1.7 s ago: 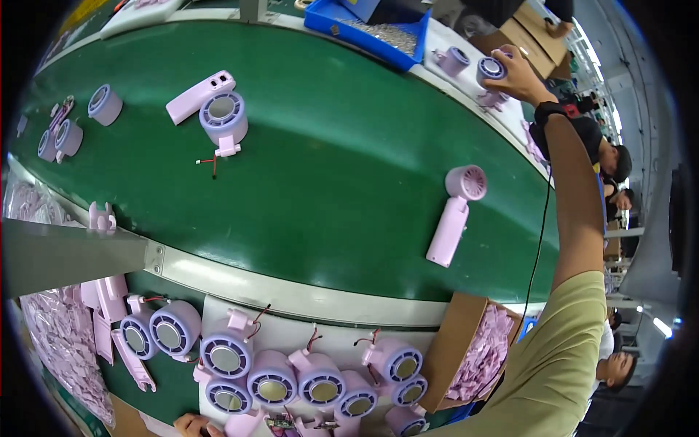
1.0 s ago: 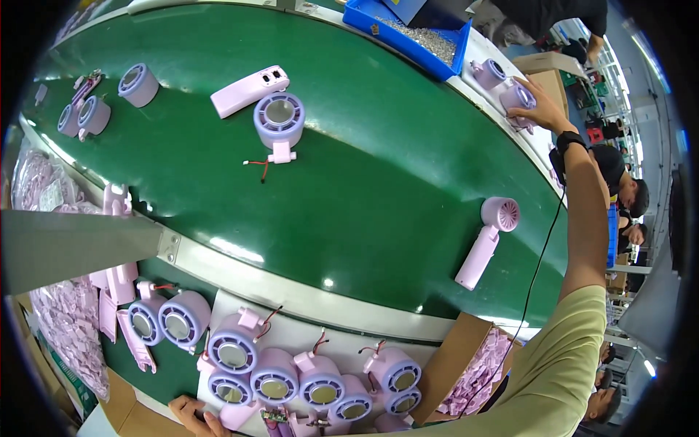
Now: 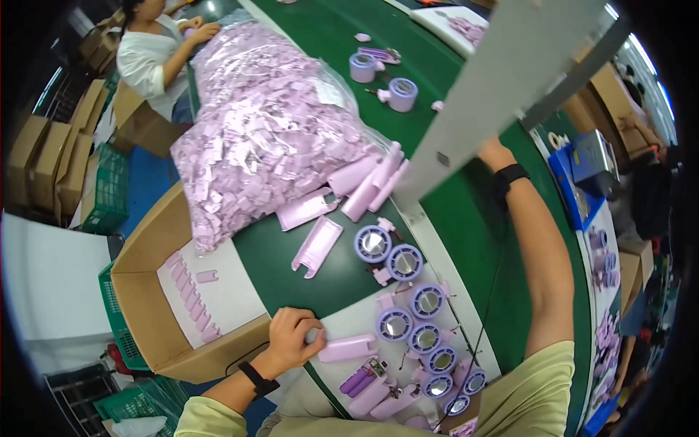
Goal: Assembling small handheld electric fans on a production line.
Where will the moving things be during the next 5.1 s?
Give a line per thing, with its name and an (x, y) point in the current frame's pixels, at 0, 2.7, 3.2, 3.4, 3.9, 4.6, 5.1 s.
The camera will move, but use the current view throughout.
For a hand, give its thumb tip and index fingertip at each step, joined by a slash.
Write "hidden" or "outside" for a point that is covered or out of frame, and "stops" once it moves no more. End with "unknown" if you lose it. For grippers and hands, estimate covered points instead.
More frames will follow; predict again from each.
pink handle shell cover: (317, 246) (317, 246) (317, 246) (317, 246) (317, 246) (309, 286) (312, 292)
left hand: (322, 333)/(317, 326) (330, 376)/(334, 358) outside outside (375, 412)/(389, 393) (304, 291)/(313, 264) (309, 277)/(314, 269)

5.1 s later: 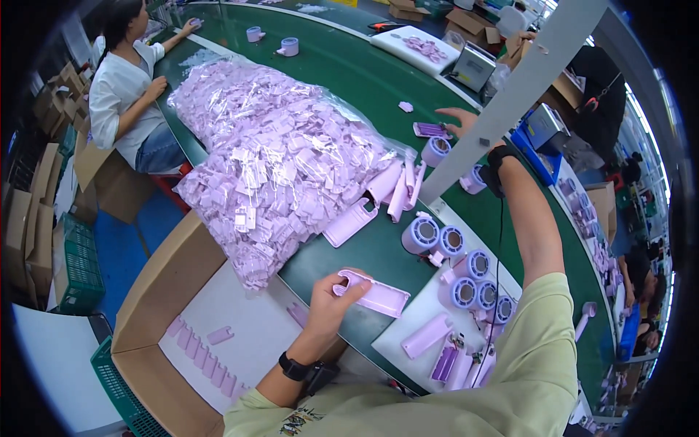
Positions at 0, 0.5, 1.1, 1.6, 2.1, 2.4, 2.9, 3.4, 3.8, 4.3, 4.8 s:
pink handle shell cover: (374, 294) (363, 278) stops
pink fan handle with batteries and circuit board: (433, 130) (477, 118) (450, 378) (447, 403) (451, 413) (451, 418) (461, 429) outside (497, 433) outside outside
purple fan head: (500, 378) (500, 378) (500, 378) (500, 378) (502, 382) (506, 408) (498, 403) (495, 392) (507, 367) (502, 387) (498, 386)
small pink plastic clip: hidden hidden hidden hidden hidden hidden hidden hidden (543, 396) (498, 412) (492, 411)
left hand: (362, 284)/(362, 276) (358, 266)/(341, 243) (453, 408)/(470, 395) (449, 408)/(460, 396) (452, 411)/(462, 401) (459, 427)/(469, 422) (473, 425)/(479, 420) (476, 425)/(486, 406) (487, 406)/(501, 384) (478, 414)/(490, 403) (470, 416)/(487, 400)
right hand: (444, 132)/(440, 111) (486, 143)/(486, 127) (474, 404)/(469, 384) outside/(448, 433) (492, 389)/(506, 379) (503, 426)/(500, 419) (510, 418)/(517, 408) (531, 366)/(541, 352) (534, 403)/(552, 386) (499, 421)/(503, 405) (493, 414)/(498, 412)

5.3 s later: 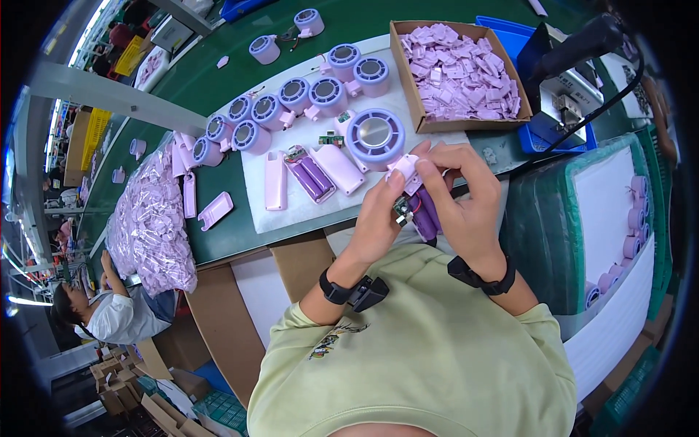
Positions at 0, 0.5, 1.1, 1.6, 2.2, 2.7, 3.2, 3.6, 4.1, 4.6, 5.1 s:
pink fan handle with batteries and circuit board: (421, 208) (415, 219) (418, 213) (403, 206) (399, 205) (407, 199) (412, 214) (381, 220) (391, 233) (399, 203) (448, 191)
purple fan head: (375, 139) (378, 150) (361, 155) (340, 149) (357, 136) (367, 144) (364, 162) (328, 168) (339, 159) (363, 128) (417, 110)
small pink plastic clip: (405, 168) (405, 188) hidden hidden hidden hidden hidden hidden hidden hidden hidden
black electric screwdriver: (579, 48) (579, 48) (579, 48) (579, 48) (579, 48) (579, 48) hidden hidden hidden (616, 84) (655, 153)
left hand: (402, 173)/(423, 149) (409, 192)/(421, 147) (408, 176)/(438, 157) (378, 155)/(405, 151) (391, 159)/(417, 159) (405, 158)/(422, 150) (401, 192)/(402, 170) (365, 181)/(377, 169) (375, 184)/(391, 191) (387, 153)/(408, 156) (436, 137)/(451, 147)
right hand: (420, 175)/(428, 161) (422, 188)/(421, 172) (407, 190)/(395, 186) (397, 212)/(396, 183) (426, 231)/(423, 215) (427, 179)/(427, 163) (438, 178)/(410, 175) (432, 150)/(423, 136) (603, 70)/(594, 40) (605, 67)/(611, 62) (634, 114)/(641, 114)

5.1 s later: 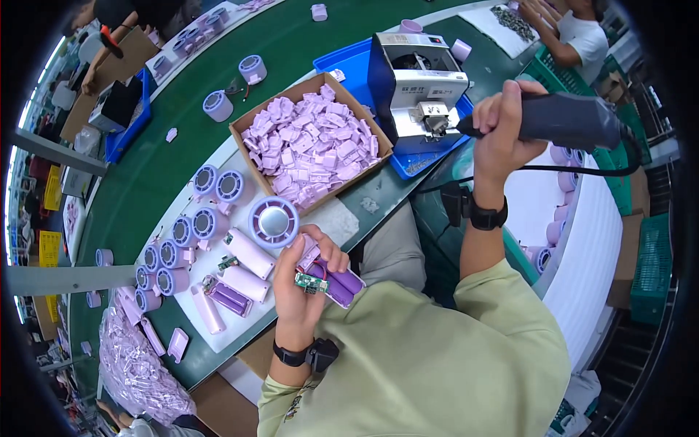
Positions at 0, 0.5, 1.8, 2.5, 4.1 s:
pink fan handle with batteries and circuit board: (331, 279) (355, 273) (371, 271) (152, 180) (206, 121)
purple fan head: (273, 222) (313, 213) (316, 212) (130, 153) (174, 137)
black electric screwdriver: (546, 119) (539, 113) (398, 320) (469, 112) hidden
left hand: (299, 238)/(319, 236) (330, 228)/(350, 227) (335, 236)/(360, 228) (154, 145)/(161, 150) (172, 418)/(178, 413)
right hand: (506, 84)/(516, 76) (502, 84)/(499, 81) (484, 299)/(451, 281) (435, 113)/(442, 91) (258, 47)/(256, 43)

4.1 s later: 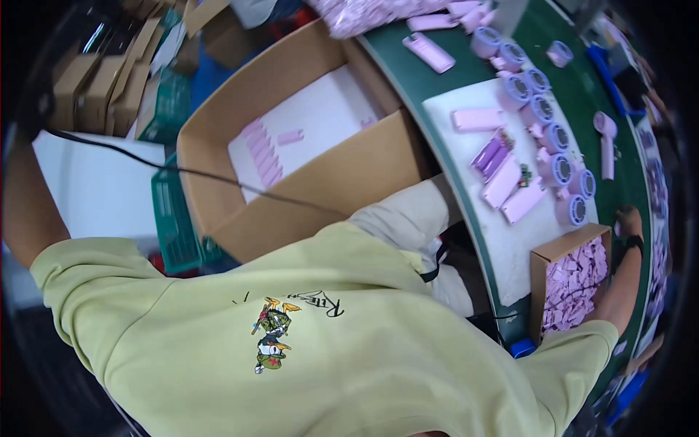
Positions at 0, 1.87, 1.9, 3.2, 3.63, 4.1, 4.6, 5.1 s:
small pink plastic piece: hidden hidden hidden hidden hidden (531, 214) (491, 117) hidden
left hand: (464, 54)/(436, 51) (233, 264)/(224, 274) (232, 237)/(217, 248) unknown
right hand: (627, 227)/(629, 225) (621, 240)/(627, 240) (620, 241)/(627, 242) unknown

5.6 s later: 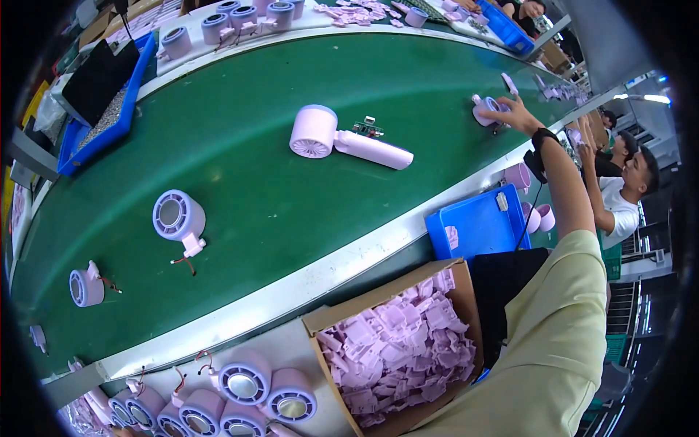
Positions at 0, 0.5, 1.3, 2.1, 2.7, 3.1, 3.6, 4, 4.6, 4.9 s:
pink fan handle with batteries and circuit board: (375, 150) (375, 150) (375, 150) (375, 150) (375, 150) (375, 150) (405, 167) (340, 191) outside hidden
purple fan head: (313, 131) (313, 131) (313, 131) (313, 131) (313, 131) (313, 131) (375, 121) (298, 141) (271, 208) (271, 208)
purple fan head: (494, 108) (425, 65) hidden hidden hidden (237, 58) (237, 58) (237, 58) hidden hidden
purple fan head: (485, 111) (420, 62) (138, 113) hidden hidden (210, 69) (210, 69) (210, 69) hidden hidden
purple fan head: (86, 286) (86, 286) (86, 286) (111, 259) (158, 104) (192, 105) (192, 105) (192, 105) hidden hidden
left hand: (123, 433)/outside outside outside outside outside outside outside outside outside outside
right hand: (486, 121)/(497, 108) (417, 61)/(427, 60) (141, 133)/(173, 79) (127, 264)/(121, 208) (156, 122)/(183, 74) (402, 63)/(395, 49) (422, 160)/(432, 145) (364, 186)/(378, 166) unknown

